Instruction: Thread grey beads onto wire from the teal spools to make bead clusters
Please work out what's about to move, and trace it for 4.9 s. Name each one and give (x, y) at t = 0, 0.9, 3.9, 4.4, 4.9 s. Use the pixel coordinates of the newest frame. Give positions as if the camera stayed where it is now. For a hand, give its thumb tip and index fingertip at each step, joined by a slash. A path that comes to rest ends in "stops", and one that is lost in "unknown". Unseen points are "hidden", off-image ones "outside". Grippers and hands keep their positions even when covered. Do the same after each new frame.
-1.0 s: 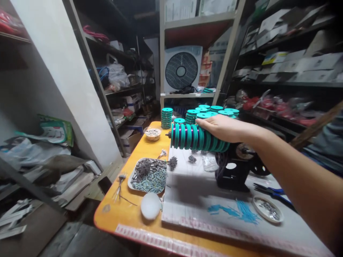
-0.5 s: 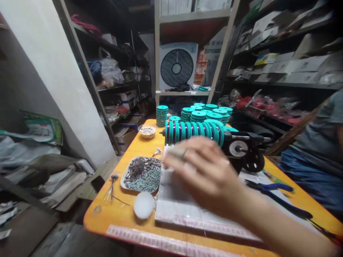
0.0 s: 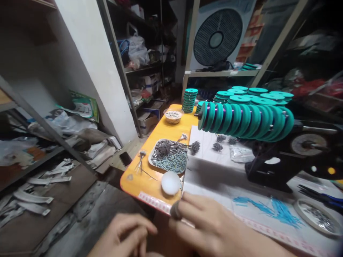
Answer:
grey bead cluster on wire stems: (142, 155) (143, 154) hidden (165, 207) (173, 211)
thin wire strand: hidden hidden (201, 192) (201, 196) (201, 199)
left hand: (141, 208)/(142, 211) (145, 157)/(139, 161) unknown
right hand: (182, 228)/(173, 216) (178, 184)/(177, 181) (206, 212)/(197, 209) (211, 215)/(199, 213) (203, 220)/(193, 212)

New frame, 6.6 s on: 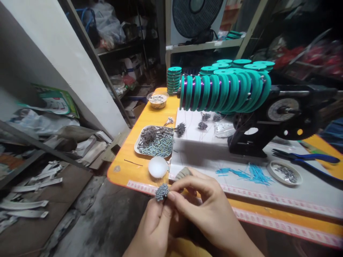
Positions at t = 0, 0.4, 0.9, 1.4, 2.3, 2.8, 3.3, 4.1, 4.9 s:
grey bead cluster on wire stems: (162, 193) (165, 192) (151, 182) (158, 182) (164, 184) (86, 180) (148, 130) hidden (140, 184)
thin wire strand: hidden hidden (183, 173) (183, 176) (186, 180) (193, 185) hidden hidden hidden
left hand: (171, 196)/(172, 191) (176, 195)/(176, 194) (163, 186)/(157, 202) (170, 189)/(164, 201) (178, 190)/(177, 187) (120, 180)/(120, 202) (153, 131)/(156, 135) (173, 151)/(169, 150) (166, 185)/(154, 185)
right hand: (171, 191)/(167, 195) (176, 190)/(170, 192) (193, 188)/(185, 185) (190, 191)/(181, 188) (190, 193)/(179, 188) (198, 201)/(198, 210) (195, 195)/(191, 198) (210, 192)/(202, 189) (169, 197)/(175, 204)

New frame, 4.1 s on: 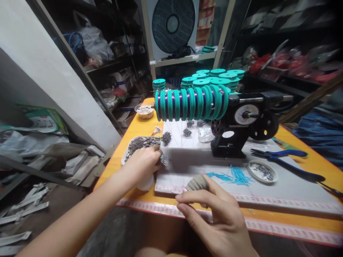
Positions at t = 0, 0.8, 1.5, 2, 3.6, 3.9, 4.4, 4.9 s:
grey bead cluster on wire stems: hidden (121, 201) (122, 202) (119, 212) hidden hidden hidden outside
left hand: (158, 161)/(155, 160) (144, 199)/(139, 200) (147, 200)/(141, 200) (149, 204)/(136, 207) unknown
right hand: (184, 201)/(177, 200) (146, 212)/(156, 218) (148, 211)/(158, 217) (144, 200)/(148, 204) (177, 90)/(186, 95) (171, 104)/(166, 90) (162, 113)/(147, 115) (134, 250)/(126, 235)

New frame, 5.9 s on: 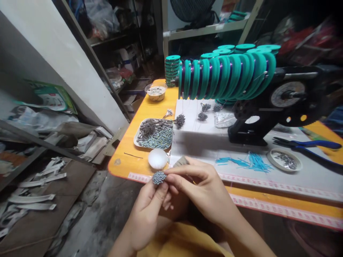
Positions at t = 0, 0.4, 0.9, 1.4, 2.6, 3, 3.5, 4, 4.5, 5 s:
grey bead cluster on wire stems: (159, 178) (156, 175) (145, 184) (152, 184) (111, 197) (128, 184) (153, 182) (161, 185) (143, 182) (146, 181)
thin wire strand: hidden hidden (183, 166) (181, 165) (155, 201) hidden hidden hidden (179, 165) (179, 165)
left hand: (169, 182)/(172, 187) (167, 177)/(164, 169) (157, 180)/(155, 194) (164, 182)/(159, 188) (129, 189)/(134, 207) (135, 181)/(136, 184) (166, 184)/(163, 188) (169, 186)/(164, 190) (156, 184)/(152, 195) (160, 185)/(155, 195)
right hand: (167, 175)/(161, 177) (173, 179)/(168, 178) (182, 183)/(175, 181) (179, 184)/(172, 182) (174, 200)/(172, 205) (186, 190)/(184, 191) (174, 180)/(167, 179) (170, 185)/(164, 187) (179, 185)/(171, 183) (180, 184)/(171, 183)

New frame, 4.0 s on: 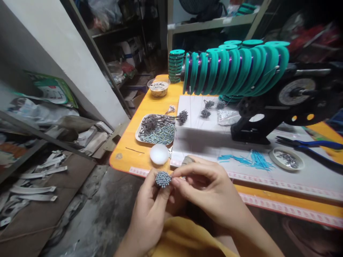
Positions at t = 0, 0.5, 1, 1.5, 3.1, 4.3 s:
grey bead cluster on wire stems: (163, 179) (145, 176) (148, 175) (157, 175) (142, 154) hidden
left hand: (172, 181)/(165, 185) (158, 179)/(154, 189) (162, 179)/(157, 189) (168, 180)/(164, 189) (140, 160)/(139, 163) (159, 154)/(160, 150)
right hand: (173, 179)/(166, 182) (181, 180)/(173, 177) (183, 178)/(174, 177) (182, 179)/(174, 177) (191, 165)/(187, 163) (193, 163)/(188, 160)

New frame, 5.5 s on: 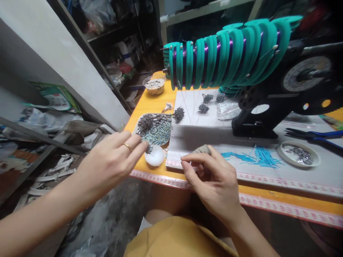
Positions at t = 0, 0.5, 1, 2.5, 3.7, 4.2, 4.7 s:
grey bead cluster on wire stems: (148, 148) (144, 171) (140, 174) hidden (139, 163) stops
left hand: (138, 153)/(144, 147) (153, 177)/(153, 181) (136, 180)/(141, 168) (129, 168)/(140, 161) (118, 166)/(128, 170) unknown
right hand: (187, 164)/(183, 160) (167, 172)/(160, 172) (168, 170)/(163, 169) (183, 165)/(176, 162) stops

